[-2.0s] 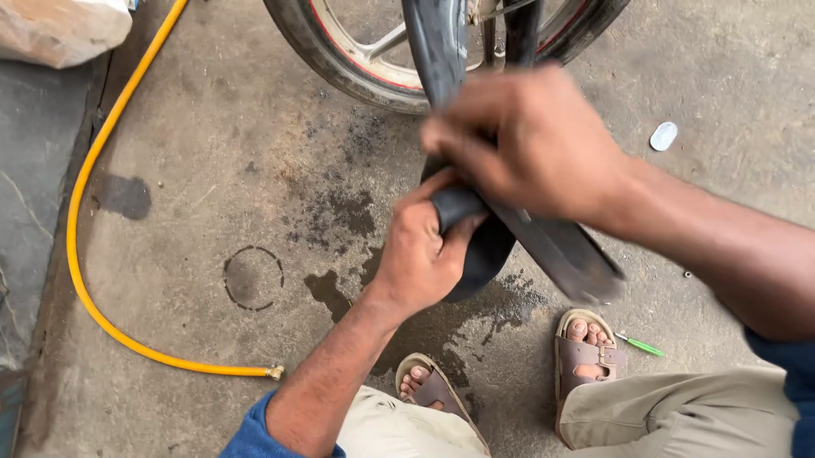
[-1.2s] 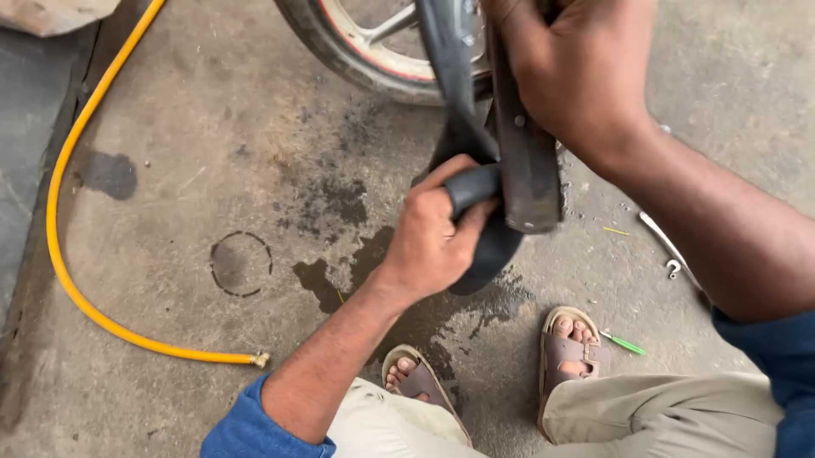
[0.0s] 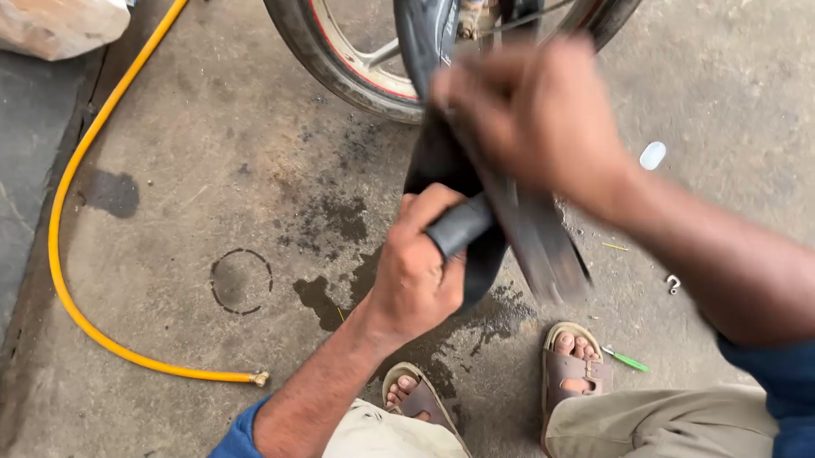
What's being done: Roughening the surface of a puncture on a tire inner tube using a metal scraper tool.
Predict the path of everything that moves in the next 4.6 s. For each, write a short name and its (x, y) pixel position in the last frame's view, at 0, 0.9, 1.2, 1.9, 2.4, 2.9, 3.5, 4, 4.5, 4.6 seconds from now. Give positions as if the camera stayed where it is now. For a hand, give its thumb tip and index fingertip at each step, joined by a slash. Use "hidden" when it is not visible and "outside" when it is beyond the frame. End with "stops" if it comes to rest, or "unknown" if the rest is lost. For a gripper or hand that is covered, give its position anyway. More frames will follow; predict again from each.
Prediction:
black rubber inner tube: (461, 221) (480, 231) (473, 231) (471, 226) (471, 222) (473, 231) (487, 231) (499, 236) (451, 212) (443, 220)
flat metal scraper with rivets: (520, 210) (559, 217) (538, 177) (563, 241) (544, 139) (553, 239) (597, 227) (595, 230) (637, 274) (608, 286)
left hand: (471, 234)/(486, 218) (488, 247)/(496, 235) (492, 240)/(495, 234) (480, 238)/(493, 225) (491, 238)/(498, 230) (495, 240)/(500, 224) (505, 252)/(513, 238) (521, 266)/(518, 232) (465, 282)/(468, 242) (450, 300)/(454, 263)
right hand: (438, 84)/(459, 96) (472, 85)/(468, 97) (482, 60)/(488, 79) (488, 78)/(499, 88) (512, 30)/(521, 60) (475, 94)/(484, 100) (493, 93)/(494, 112) (497, 105)/(487, 132) (521, 185)/(515, 202) (502, 204)/(493, 221)

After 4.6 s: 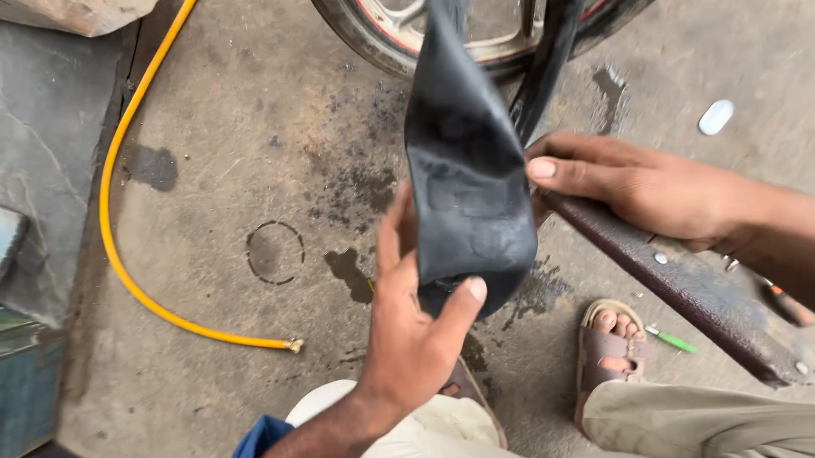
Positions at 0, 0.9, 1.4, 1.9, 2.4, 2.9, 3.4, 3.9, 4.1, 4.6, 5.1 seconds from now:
black rubber inner tube: (469, 191) (473, 192) (457, 151) (537, 203) (445, 190) (431, 193) (415, 186) (425, 205) (434, 210) (437, 203) (422, 217)
flat metal scraper with rivets: (660, 263) (618, 271) (605, 277) (592, 284) (578, 292) (526, 291) (544, 256) (500, 162) (516, 255) (504, 202) (484, 270)
left hand: (475, 282)/(480, 240) (512, 303)/(507, 268) (486, 226)/(445, 195) (518, 344)/(495, 179) (474, 262)/(446, 150) (444, 216)/(456, 193) (437, 200)/(437, 187) (463, 222)/(458, 206) (464, 224)/(461, 196) (455, 225)/(468, 203) (440, 227)/(446, 209)
right hand: (537, 170)/(526, 189) (506, 213)/(492, 202) unknown

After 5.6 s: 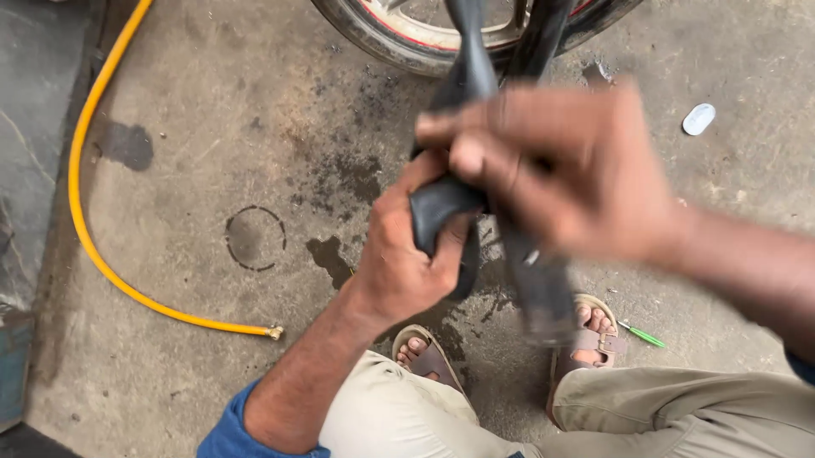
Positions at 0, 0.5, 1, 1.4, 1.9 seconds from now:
black rubber inner tube: (446, 198) (489, 207) (479, 207) (467, 189) (486, 219)
flat metal scraper with rivets: (531, 254) (571, 137) (560, 243) (594, 181) (558, 209)
left hand: (469, 218)/(481, 186) (494, 226)/(517, 210) (486, 227)/(507, 202) (479, 207)/(487, 194) (493, 226)/(517, 215)
right hand: (469, 126)/(452, 114) (489, 78)/(476, 91) (532, 77)/(504, 84) (512, 109)/(491, 98) (514, 81)/(495, 79)

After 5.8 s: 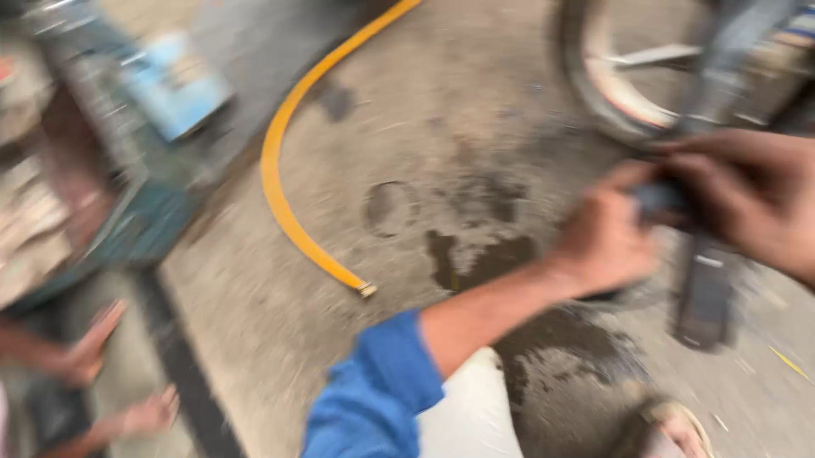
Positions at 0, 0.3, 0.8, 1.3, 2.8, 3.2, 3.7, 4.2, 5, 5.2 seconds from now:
black rubber inner tube: (660, 197) (651, 214) (645, 214) (669, 203) (655, 223) (671, 235) (659, 223) (679, 249) (659, 236) (660, 236)
flat metal scraper with rivets: hidden (729, 228) (720, 273) (771, 242) (762, 323) (766, 327) (707, 303) (728, 319) (729, 329) (713, 316)
left hand: (668, 225)/(664, 195) (667, 226)/(671, 210) (673, 233)/(677, 225) (672, 237)/(690, 219) (638, 299)/(648, 179) (641, 321)/(664, 185) (648, 251)/(659, 191) (682, 309)/(718, 227) (671, 256)/(691, 237) (667, 251)/(678, 236)

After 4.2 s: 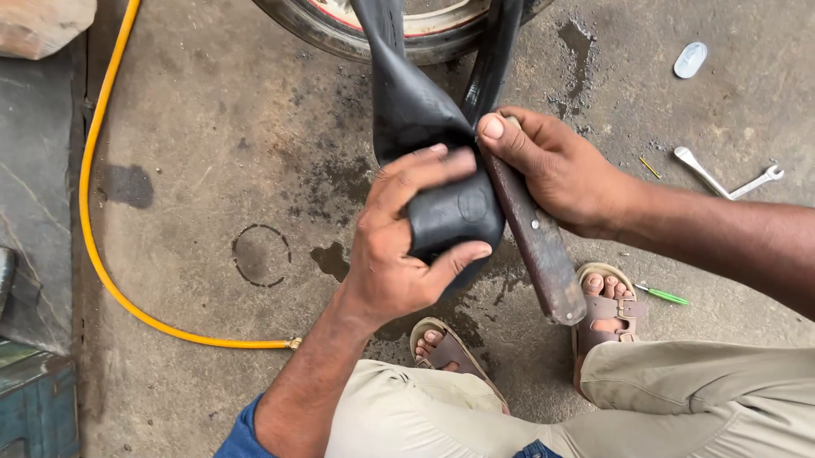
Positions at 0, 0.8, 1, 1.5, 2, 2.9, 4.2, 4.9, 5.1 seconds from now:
black rubber inner tube: (452, 201) (435, 195) (437, 193) (438, 198) (432, 202) (453, 198) (475, 205) (438, 208) (456, 196)
flat metal scraper with rivets: (532, 223) (518, 251) (499, 250) (487, 203) (480, 170) (499, 154) (568, 195) (519, 247) (577, 69)
left hand: (488, 247)/(464, 167) (454, 206)/(456, 182) (450, 202)/(449, 186) (447, 210)/(446, 208) (452, 212)/(459, 205) (472, 221)/(478, 205) (473, 232)/(489, 207) (459, 220)/(460, 215) (458, 216)/(467, 201)
right hand: (491, 128)/(480, 158) (450, 133)/(447, 157) (426, 141)/(422, 141) (420, 62)/(402, 48) (411, 62)/(420, 77) (439, 62)/(450, 66) (479, 14)/(480, 32) (413, 101)/(436, 95) outside

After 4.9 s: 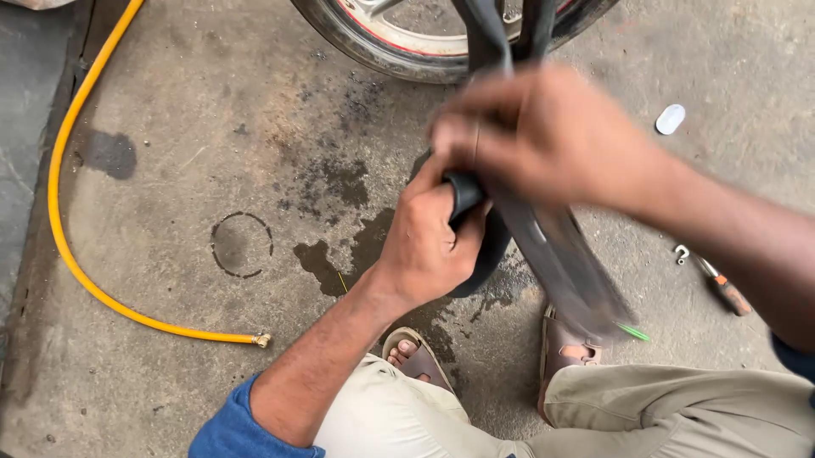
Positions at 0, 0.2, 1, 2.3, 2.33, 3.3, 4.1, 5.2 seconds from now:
black rubber inner tube: (465, 191) (482, 182) (467, 189) (482, 161) (480, 163) (469, 178) (472, 183) (482, 197)
flat metal scraper with rivets: (541, 235) (600, 83) (518, 178) (638, 217) (635, 218) (537, 231) (529, 198) (533, 233)
left hand: (483, 206)/(486, 200) (481, 202)/(492, 188) (484, 207)/(485, 200) (492, 222)/(485, 189) (488, 219)/(483, 187) (508, 197)/(498, 142) (485, 201)/(492, 192) (499, 203)/(509, 184)
right hand: (465, 79)/(480, 81) outside/(615, 14) (465, 78)/(479, 58) (512, 132)/(537, 187) (517, 120)/(541, 178) (508, 118)/(522, 149) (472, 103)/(470, 106) (511, 89)/(529, 78)

